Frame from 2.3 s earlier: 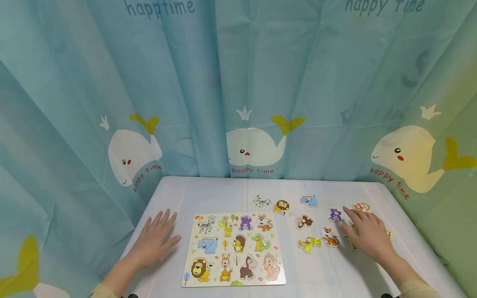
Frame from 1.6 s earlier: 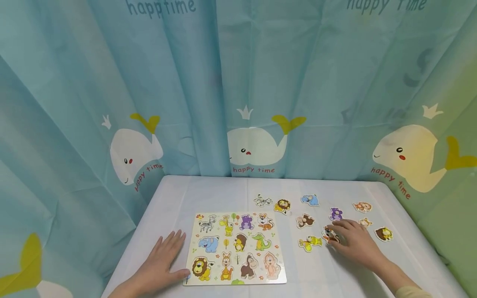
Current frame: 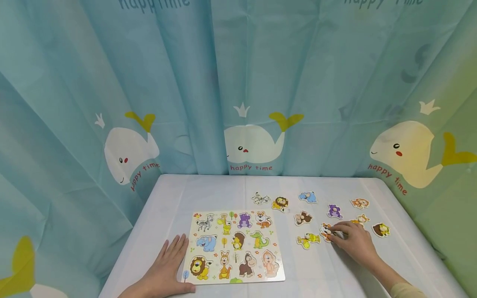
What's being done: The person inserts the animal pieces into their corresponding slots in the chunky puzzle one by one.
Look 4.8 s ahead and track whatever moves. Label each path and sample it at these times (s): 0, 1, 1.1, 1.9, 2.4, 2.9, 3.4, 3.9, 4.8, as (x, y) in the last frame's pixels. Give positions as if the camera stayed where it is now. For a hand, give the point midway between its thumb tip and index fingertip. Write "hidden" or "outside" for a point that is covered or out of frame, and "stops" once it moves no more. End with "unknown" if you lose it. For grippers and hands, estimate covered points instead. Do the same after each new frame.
orange tiger puzzle piece: (327, 233) (327, 232) (327, 232) (326, 231) (325, 228) (311, 223) (291, 217) (274, 218) (263, 220)
right hand: (329, 236) (328, 235) (329, 235) (329, 235) (328, 231) (314, 225) (293, 221) (277, 218) (265, 223)

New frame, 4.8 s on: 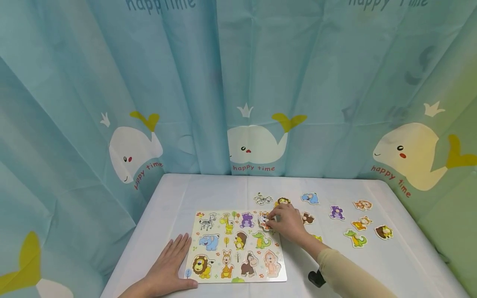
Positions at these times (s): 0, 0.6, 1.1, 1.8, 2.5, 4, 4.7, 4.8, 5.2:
right hand: (267, 223) (266, 223) (265, 223) (265, 222) (265, 222) (265, 223) (265, 223) (266, 221) (295, 209)

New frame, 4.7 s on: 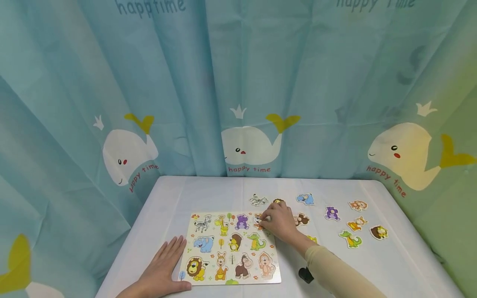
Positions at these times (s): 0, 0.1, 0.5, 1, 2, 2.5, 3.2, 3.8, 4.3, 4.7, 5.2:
right hand: (260, 224) (261, 223) (290, 210) (330, 207) (355, 235) (354, 240) stops

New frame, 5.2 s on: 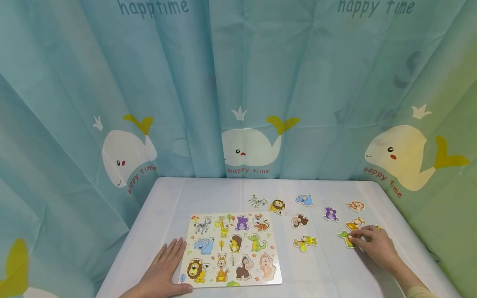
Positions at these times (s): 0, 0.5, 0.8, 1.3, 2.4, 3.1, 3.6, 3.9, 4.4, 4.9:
green crocodile puzzle piece: (347, 239) (338, 231) (325, 227) (298, 227) (259, 240) (256, 243) stops
right hand: (351, 239) (340, 232) (326, 228) (299, 227) (261, 239) (257, 245) stops

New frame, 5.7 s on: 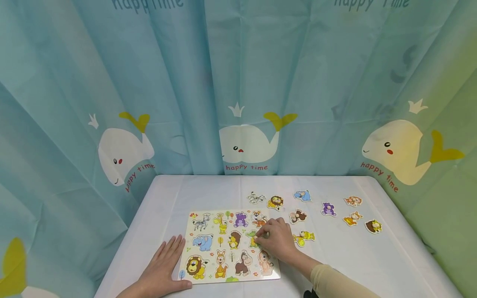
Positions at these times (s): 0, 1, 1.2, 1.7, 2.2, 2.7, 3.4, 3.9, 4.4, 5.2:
right hand: (256, 241) (259, 234) (264, 228) (284, 215) (307, 207) (331, 202) (354, 202) (359, 206) (357, 214) (358, 218)

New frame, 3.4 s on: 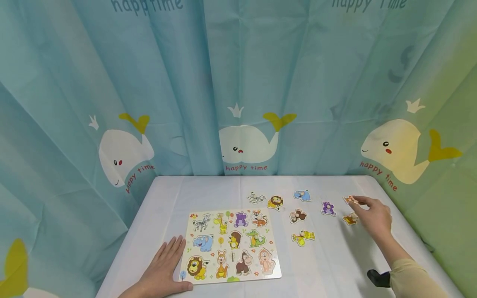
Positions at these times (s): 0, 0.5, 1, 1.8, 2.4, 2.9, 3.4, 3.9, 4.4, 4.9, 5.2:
orange-yellow kangaroo puzzle piece: (350, 219) (350, 219) (350, 219) (351, 218) (351, 218) (351, 217) (351, 217) (350, 216) (336, 208) (319, 204) (304, 206)
right hand: (353, 201) (358, 205) (357, 213) (358, 217) (356, 219) (356, 219) (355, 220) (354, 218) (340, 208) (321, 205) (307, 205)

